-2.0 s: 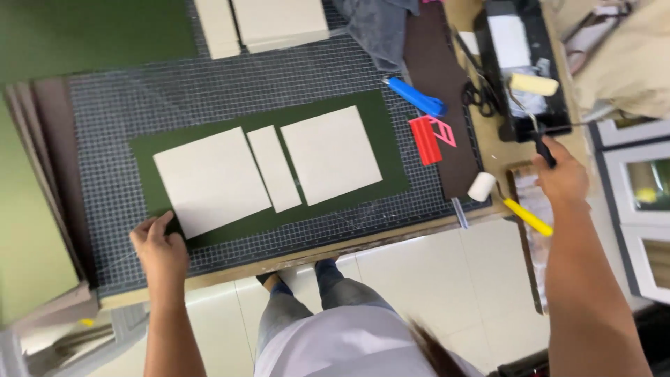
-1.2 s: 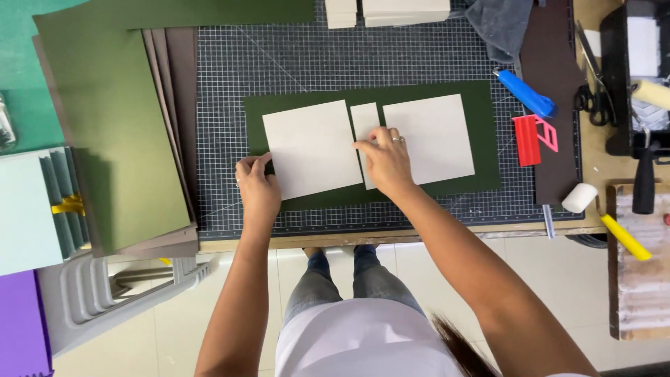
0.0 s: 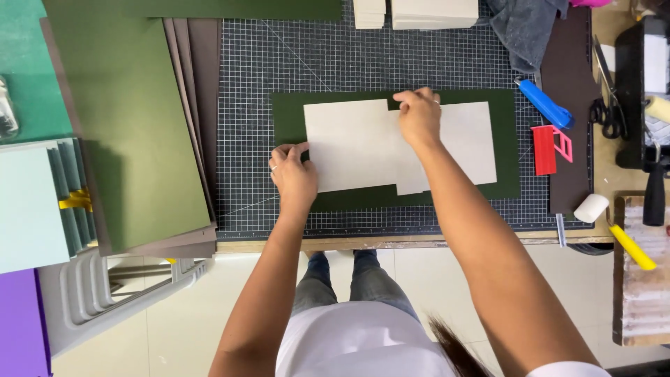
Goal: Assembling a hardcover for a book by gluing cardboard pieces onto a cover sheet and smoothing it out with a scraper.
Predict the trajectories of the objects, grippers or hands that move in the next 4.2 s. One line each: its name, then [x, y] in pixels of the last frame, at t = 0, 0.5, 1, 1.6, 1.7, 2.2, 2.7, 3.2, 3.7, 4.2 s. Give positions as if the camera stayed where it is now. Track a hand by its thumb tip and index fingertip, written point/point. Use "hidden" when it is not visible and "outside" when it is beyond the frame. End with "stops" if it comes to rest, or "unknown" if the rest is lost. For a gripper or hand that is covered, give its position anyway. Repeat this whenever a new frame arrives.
square cardboard cover board: [351, 145] [362, 148] [338, 151] [338, 151] [338, 151] [337, 150] [346, 144] [353, 142] [343, 150] [339, 149]
narrow cardboard spine strip: [407, 154] [420, 158] [394, 160] [407, 143] [411, 149] stops
square cardboard cover board: [456, 145] [469, 145] stops
left hand: [306, 167]/[306, 150] [317, 166]/[319, 146] [292, 168]/[293, 147] [289, 171]/[291, 148] [290, 171]/[291, 148] [279, 174]/[268, 145] [278, 171]/[260, 133] [289, 169]/[285, 133] [289, 171]/[277, 133] [289, 172]/[278, 134]
right hand: [406, 107]/[396, 102] [408, 110]/[398, 107] [395, 146]/[385, 143] [414, 182]/[405, 172] [397, 178]/[389, 164] [389, 166]/[394, 136] [409, 146]/[409, 139] [402, 140]/[405, 137] [384, 148]/[386, 138] [381, 150]/[381, 138]

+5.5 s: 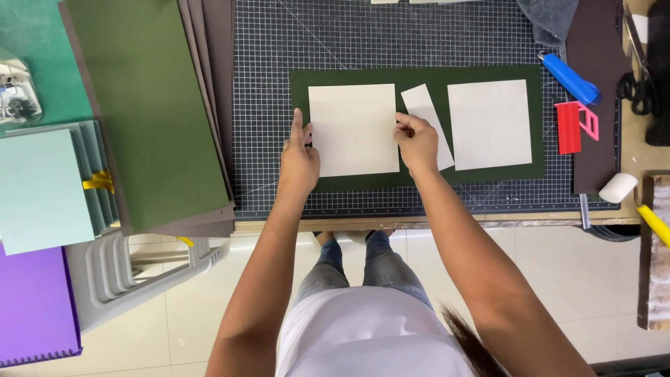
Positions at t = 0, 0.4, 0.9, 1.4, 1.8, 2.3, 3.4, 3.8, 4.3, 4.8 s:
narrow cardboard spine strip: [427, 124] [427, 124] [427, 124] [427, 124] [427, 124] [471, 129] [457, 113] [435, 111] stops
left hand: [306, 154]/[295, 114] [311, 157]/[298, 114] [312, 158]/[305, 117] [315, 153]/[303, 110] [410, 130]/[450, 114] [423, 128]/[471, 132] [389, 125]/[392, 103] [393, 124]/[395, 105] stops
right hand: [397, 133]/[396, 118] [397, 134]/[396, 118] [396, 136]/[397, 116] [402, 138]/[411, 107] [465, 167]/[488, 144] [505, 193]/[530, 172] [411, 146]/[433, 125] [401, 143]/[421, 122] stops

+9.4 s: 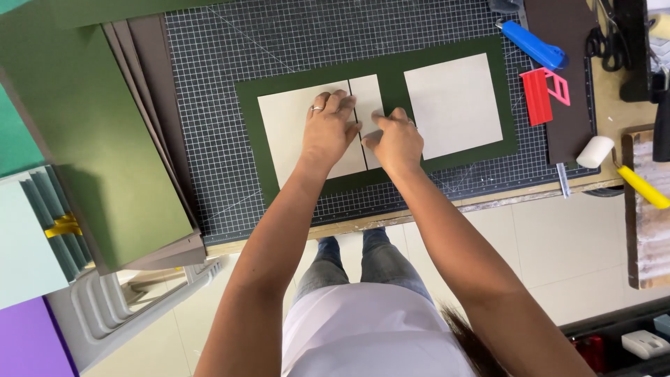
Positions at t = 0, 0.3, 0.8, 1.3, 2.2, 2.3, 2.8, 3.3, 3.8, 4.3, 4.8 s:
narrow cardboard spine strip: [370, 120] [370, 120] [371, 120] [383, 115] stops
square cardboard cover board: [453, 106] [453, 106] [453, 106] [453, 106] [462, 104] [468, 102] [500, 97] [462, 83] [438, 108] stops
left hand: [358, 126]/[352, 102] [359, 125]/[352, 101] [359, 129]/[352, 97] [359, 125]/[357, 104] [439, 139]/[417, 106] [434, 136]/[414, 105] [424, 137]/[412, 101] [403, 131]/[406, 98] [396, 137]/[388, 109] stops
right hand: [367, 142]/[374, 118] [368, 141]/[374, 118] [368, 142]/[373, 118] [437, 122]/[446, 98] [506, 106]/[501, 98] [516, 102]/[508, 93] [551, 85]/[554, 77] [507, 84]/[509, 72] [478, 109]/[480, 97] stops

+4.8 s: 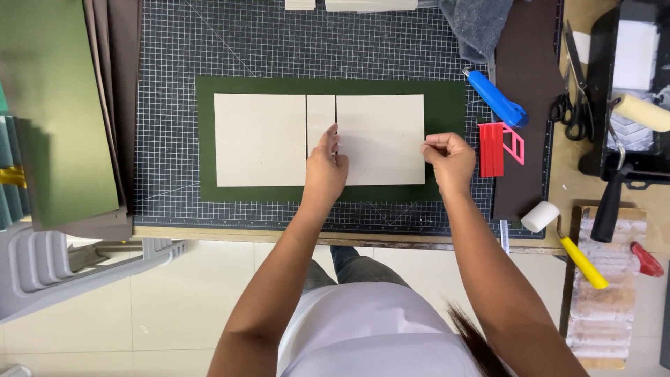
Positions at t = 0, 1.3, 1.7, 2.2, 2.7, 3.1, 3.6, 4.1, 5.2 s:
left hand: [336, 159]/[333, 129] [336, 162]/[339, 133] [331, 158]/[339, 134] [332, 159]/[340, 135] [332, 159]/[339, 134] [332, 159]/[336, 145] stops
right hand: [424, 149]/[427, 139] [424, 148]/[425, 140] [423, 149]/[424, 140] [424, 149]/[425, 142] [425, 149]/[425, 142] [425, 149]/[424, 142] [424, 150]/[424, 142] [425, 150]/[422, 144] [425, 153]/[419, 151]

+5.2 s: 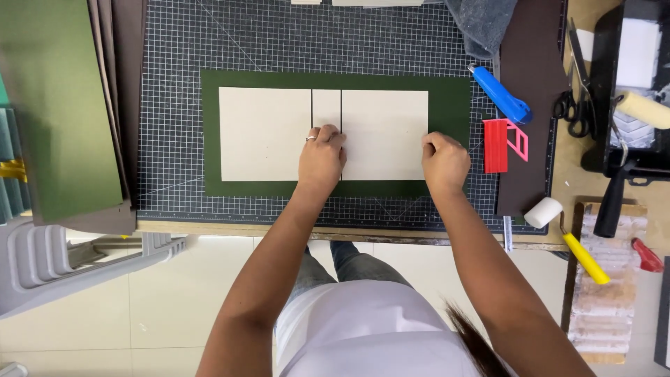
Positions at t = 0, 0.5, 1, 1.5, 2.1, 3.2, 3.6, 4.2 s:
right hand: [429, 148]/[423, 145] [428, 147]/[423, 144] [426, 146]/[422, 143] [425, 146]/[423, 141] [424, 146]/[421, 142] [421, 111]/[427, 101] [422, 112]/[425, 101] [423, 104]/[427, 101]

